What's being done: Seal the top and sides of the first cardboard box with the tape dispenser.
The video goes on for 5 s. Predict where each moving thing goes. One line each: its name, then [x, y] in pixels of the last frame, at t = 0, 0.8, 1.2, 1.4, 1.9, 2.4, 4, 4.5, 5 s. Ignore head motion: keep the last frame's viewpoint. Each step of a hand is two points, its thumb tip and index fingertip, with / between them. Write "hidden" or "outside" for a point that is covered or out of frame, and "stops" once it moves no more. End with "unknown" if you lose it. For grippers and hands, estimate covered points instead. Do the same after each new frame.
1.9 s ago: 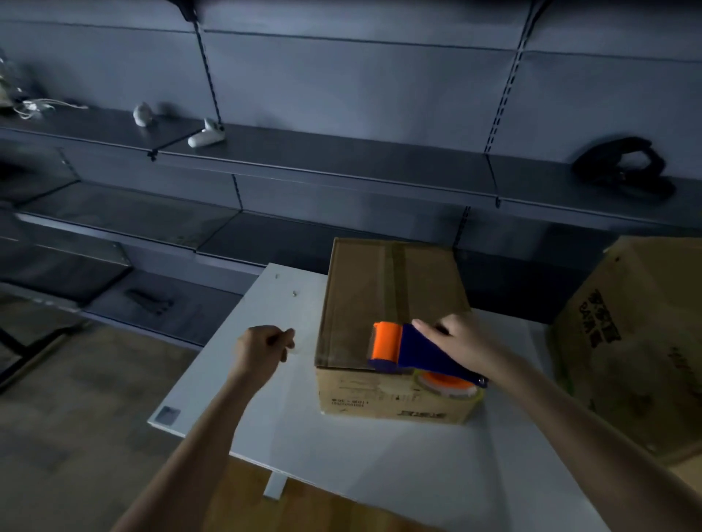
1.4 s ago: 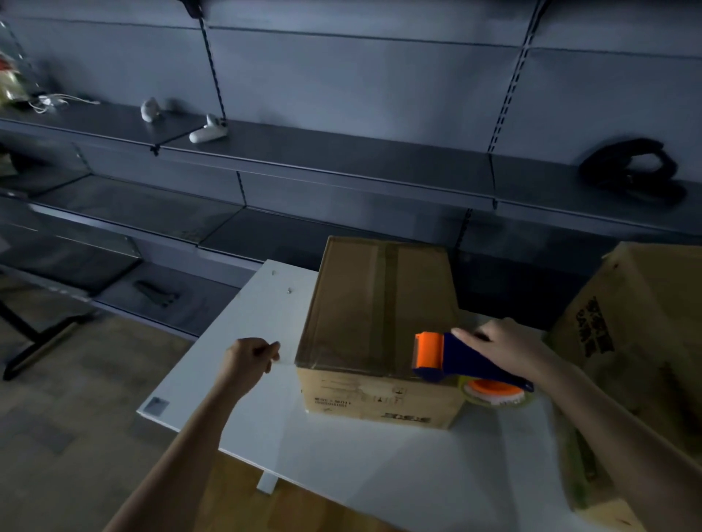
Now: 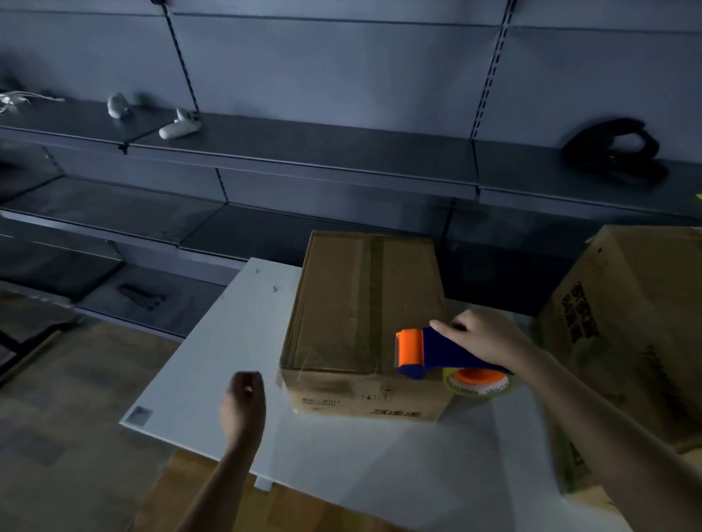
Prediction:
small cardboard box with red stripe: [365, 324] [363, 322] [334, 316] [334, 317] [329, 314] [338, 315] [330, 307] stops
orange and blue tape dispenser: [450, 358] [438, 354] [360, 355] [353, 356] [370, 360] [461, 385] [437, 402] [427, 382] [418, 386]
left hand: [260, 379]/[262, 383] [342, 417]/[349, 363] [301, 381]/[290, 344] [313, 402]/[294, 345] [320, 374]/[322, 348] [329, 362]/[320, 350] [360, 392]/[371, 354] [390, 381]/[372, 359] [376, 371]/[366, 367]
right hand: [429, 321]/[463, 343] [419, 319]/[454, 339] [362, 316]/[394, 340] [363, 318]/[394, 342] [378, 324]/[414, 348] [440, 346]/[480, 371] [430, 371]/[436, 373] [422, 371]/[435, 394] [405, 387]/[415, 395]

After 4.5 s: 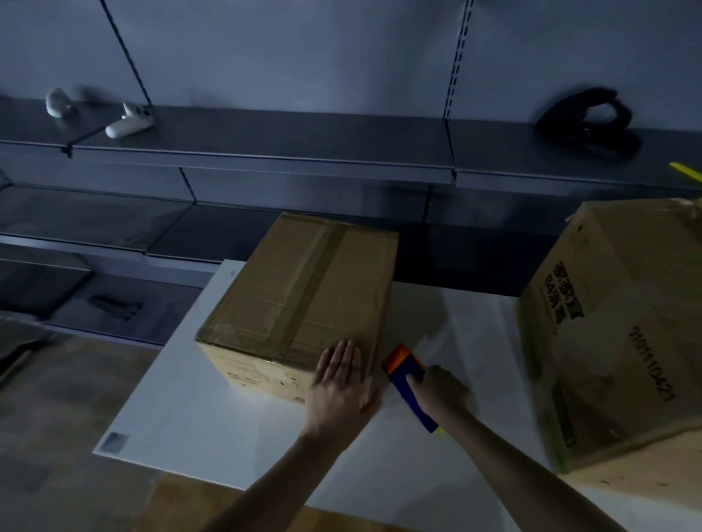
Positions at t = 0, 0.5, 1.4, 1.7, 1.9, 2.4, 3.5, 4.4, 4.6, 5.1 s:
small cardboard box with red stripe: [305, 307] [305, 305] [297, 310] [292, 312] [290, 314] [292, 314] [298, 302] [296, 298] [296, 299] [302, 298]
orange and blue tape dispenser: [412, 386] [408, 392] [401, 410] stops
left hand: [375, 384]/[355, 361] [360, 373]/[351, 369] [210, 339]/[209, 329] [208, 345]/[213, 340] [208, 350]/[210, 351] [209, 352]/[209, 349] [214, 330]/[232, 316] [273, 346]/[289, 309] [281, 341]/[299, 303] [313, 354]/[323, 305]
right hand: [409, 367]/[423, 389] [393, 384]/[403, 391] [370, 360]/[382, 345] [368, 372]/[366, 378] [356, 382]/[346, 401] [361, 381]/[362, 394] [369, 370]/[370, 330] [349, 359]/[344, 334] [340, 358]/[338, 329] [328, 339]/[340, 333]

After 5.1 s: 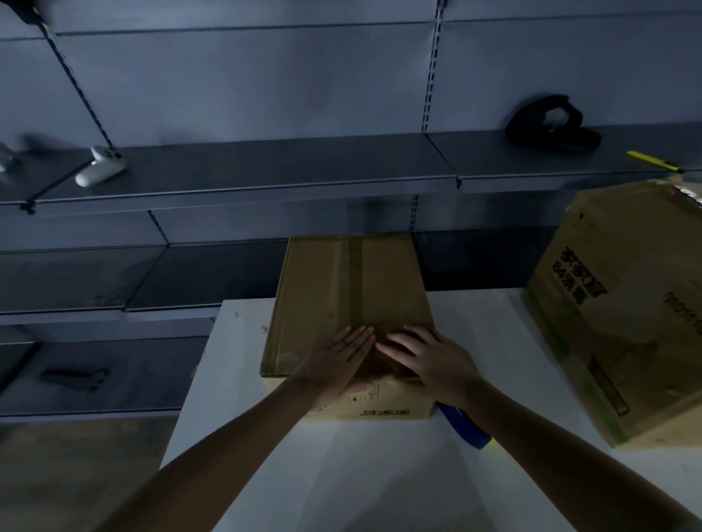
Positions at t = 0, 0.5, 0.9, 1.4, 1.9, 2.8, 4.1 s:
left hand: [377, 379]/[374, 326] [388, 374]/[370, 332] [404, 373]/[383, 325] [445, 367]/[423, 329] [450, 365]/[423, 335] [450, 364]/[419, 338] [332, 380]/[329, 347]
right hand: [391, 360]/[390, 352] [387, 362]/[388, 349] [416, 338]/[407, 313] [444, 376]/[435, 334] [449, 374]/[433, 330] [439, 384]/[428, 331] [396, 400]/[377, 346]

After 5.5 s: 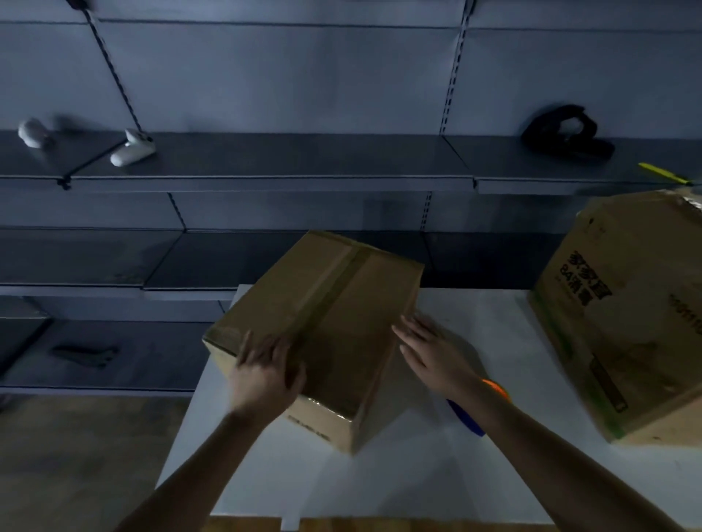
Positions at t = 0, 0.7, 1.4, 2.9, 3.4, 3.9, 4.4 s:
small cardboard box with red stripe: [320, 331] [337, 344] [320, 349] [324, 355] [323, 355] [326, 333] [326, 312]
left hand: [309, 359]/[291, 338] [345, 419]/[339, 384] [375, 387]/[355, 366] [207, 342]/[209, 343] [207, 383]/[219, 389] [196, 301]/[205, 295] [194, 315]/[198, 294]
right hand: [397, 342]/[390, 320] [415, 327]/[408, 304] [438, 350]/[427, 336] [427, 328]/[413, 312] [425, 344]/[428, 347] [439, 299]/[442, 269] [434, 309]/[429, 283]

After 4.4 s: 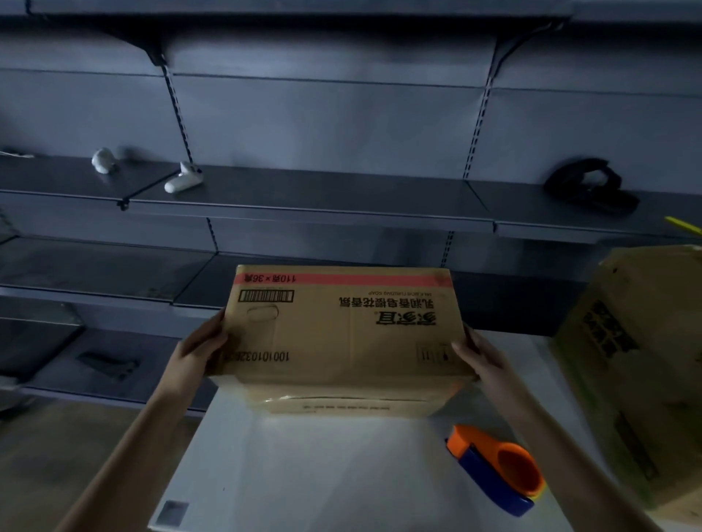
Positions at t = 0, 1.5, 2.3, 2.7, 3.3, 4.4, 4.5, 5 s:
small cardboard box with red stripe: [343, 338] [342, 392] [344, 393] [345, 392] [341, 379] [325, 369] [327, 369] [331, 360]
left hand: [223, 330]/[228, 311] [262, 356]/[258, 346] [263, 350]/[248, 356] [261, 349]/[256, 328] [256, 365]/[243, 335] [307, 360]/[296, 338] [347, 394]/[330, 352] [333, 445]/[341, 375]
right hand: [447, 343]/[444, 319] [429, 360]/[432, 338] [420, 357]/[433, 342] [427, 358]/[432, 332] [423, 384]/[436, 360] [389, 381]/[402, 365] [398, 365]/[415, 338] [408, 354]/[421, 335]

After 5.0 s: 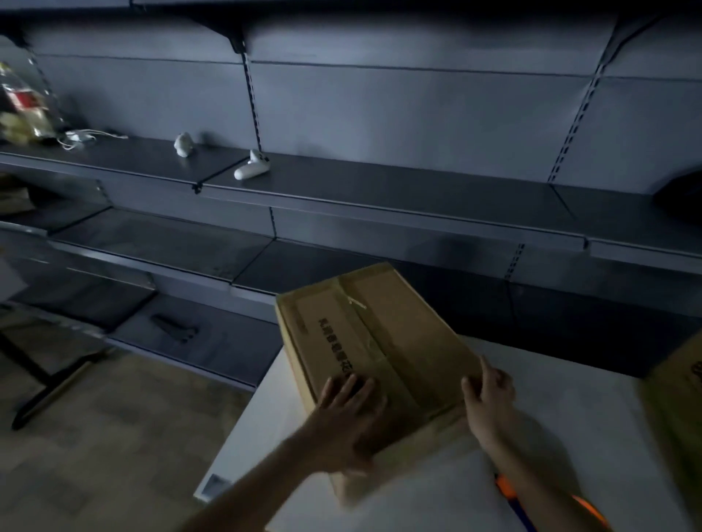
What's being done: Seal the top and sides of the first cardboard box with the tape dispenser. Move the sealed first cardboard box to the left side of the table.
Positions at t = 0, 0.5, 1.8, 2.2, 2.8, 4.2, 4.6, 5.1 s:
small cardboard box with red stripe: [378, 367] [343, 354] [340, 344] stops
orange and blue tape dispenser: [537, 508] [537, 508] outside [688, 506] [481, 385] hidden hidden [536, 414]
left hand: [375, 464]/[390, 391] [342, 414]/[340, 358] [556, 508]/[543, 512] [551, 479]/[545, 490] [407, 363]/[398, 390] outside outside outside
right hand: [464, 378]/[482, 359] [388, 424]/[404, 374] unknown

